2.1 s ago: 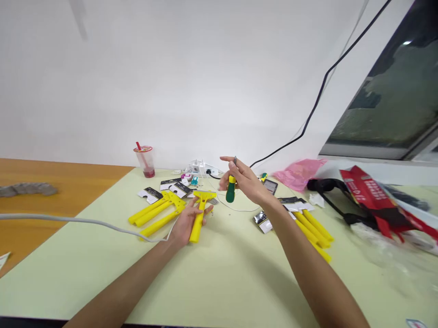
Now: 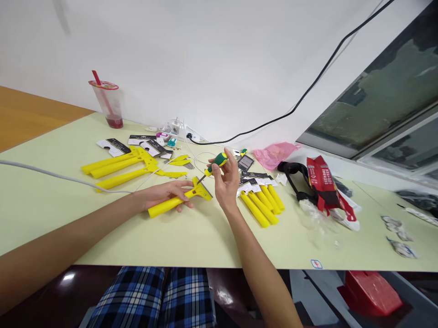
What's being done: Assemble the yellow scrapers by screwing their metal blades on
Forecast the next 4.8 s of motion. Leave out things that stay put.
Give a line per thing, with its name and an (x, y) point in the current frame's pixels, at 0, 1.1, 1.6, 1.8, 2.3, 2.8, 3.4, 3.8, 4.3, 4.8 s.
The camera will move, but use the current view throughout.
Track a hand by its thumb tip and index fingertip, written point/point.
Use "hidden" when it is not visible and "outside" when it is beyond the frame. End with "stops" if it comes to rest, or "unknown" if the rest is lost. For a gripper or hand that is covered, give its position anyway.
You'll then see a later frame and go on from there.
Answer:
left hand: (190, 200)/(201, 186) (189, 200)/(195, 187) (190, 199)/(193, 183) (194, 193)/(193, 182) (194, 188)/(188, 178) stops
right hand: (214, 164)/(223, 148) (207, 169)/(214, 150) (205, 168)/(219, 149) (210, 168)/(220, 148) (209, 168)/(221, 148) (213, 167)/(224, 147) (209, 168)/(217, 152) (206, 168)/(222, 151) stops

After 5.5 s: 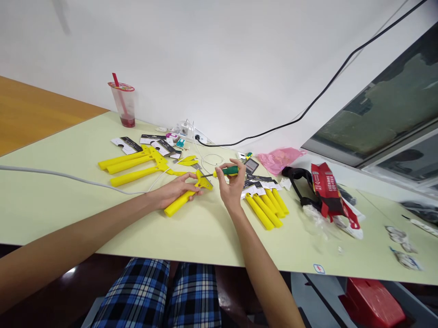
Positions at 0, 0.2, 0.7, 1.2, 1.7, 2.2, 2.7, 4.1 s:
yellow scraper with metal blade: (190, 193) (189, 192) (189, 191) (189, 191) (189, 190) (189, 192) (190, 189) (185, 184)
left hand: (203, 188)/(197, 178) (202, 187)/(196, 178) (202, 186)/(195, 177) (202, 186)/(196, 177) (202, 186)/(196, 177) (203, 188)/(197, 179) (201, 183)/(197, 173) (196, 178)/(193, 169)

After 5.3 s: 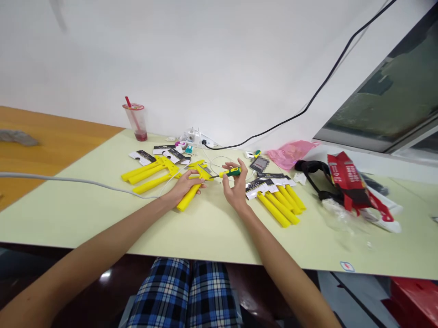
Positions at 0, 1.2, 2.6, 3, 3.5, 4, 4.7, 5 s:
right hand: (225, 174)/(236, 159) (223, 176)/(232, 163) (224, 175)/(232, 163) (225, 175)/(231, 165) (224, 175)/(232, 164) (224, 175)/(232, 164) (222, 175)/(231, 171) (223, 175)/(232, 177)

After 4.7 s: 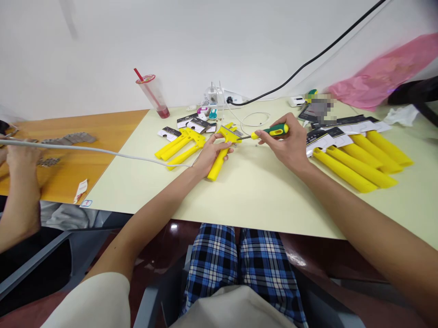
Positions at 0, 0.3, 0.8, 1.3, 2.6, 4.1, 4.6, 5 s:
right hand: (256, 134)/(269, 126) (258, 133)/(271, 135) (261, 130)/(270, 131) (255, 137)/(262, 130) (259, 128)/(267, 129) (261, 126)/(270, 133) (260, 129)/(271, 131) (258, 132)/(270, 132)

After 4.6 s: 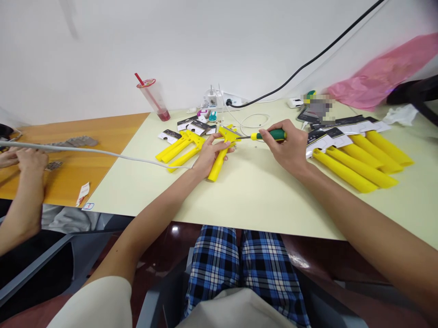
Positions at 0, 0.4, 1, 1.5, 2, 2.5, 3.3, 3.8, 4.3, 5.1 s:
yellow scraper with metal blade: (222, 154) (223, 154) (221, 154) (220, 152) (213, 150) (227, 160) (243, 159) (256, 142) (268, 123) (270, 120)
green and yellow screwdriver: (264, 136) (264, 136) (272, 128) (271, 123) (277, 123) (256, 145) (269, 143) (286, 131) (303, 121) (305, 124)
black and white card sleeve: (198, 127) (198, 127) (198, 127) (198, 127) (198, 127) (198, 127) (198, 126) (180, 101) (234, 113) (235, 127)
left hand: (233, 143)/(223, 137) (234, 143)/(224, 137) (232, 143)/(221, 138) (227, 140)/(223, 134) (218, 134)/(214, 130) (237, 142)/(235, 140) (201, 129)/(198, 120) (169, 100)/(168, 106) (224, 121)/(219, 115) (235, 137)/(229, 120)
right hand: (260, 131)/(270, 132) (257, 134)/(269, 133) (274, 119)/(279, 125) (279, 109)/(283, 126) (277, 114)/(276, 117) (248, 134)/(250, 143) (254, 132)/(260, 134) (276, 116)/(282, 120) (297, 105)/(304, 112) (306, 100)/(308, 111)

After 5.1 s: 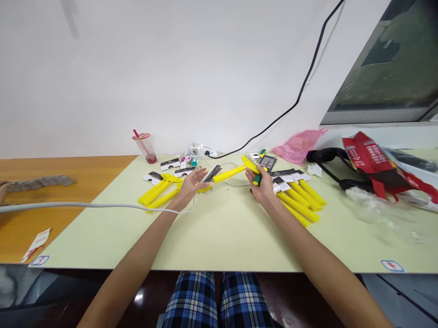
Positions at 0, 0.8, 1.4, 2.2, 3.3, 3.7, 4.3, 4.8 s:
yellow scraper with metal blade: (236, 170) (232, 167) (220, 170) (224, 169) (225, 171) (224, 172) (225, 174) (226, 176)
green and yellow screwdriver: (259, 175) (255, 176) (242, 181) (245, 181) (248, 184) stops
black and white card sleeve: (211, 175) (210, 176) (205, 172) (199, 166) (205, 170) (204, 173) (204, 179) (210, 187)
left hand: (211, 183)/(207, 169) (204, 172)/(203, 168) unknown
right hand: (256, 160)/(260, 167) (251, 162)/(257, 168) (235, 172)/(241, 173) (236, 172)/(242, 173) (239, 173)/(244, 174) (238, 173)/(243, 174) (238, 171)/(244, 171) (241, 168)/(249, 170)

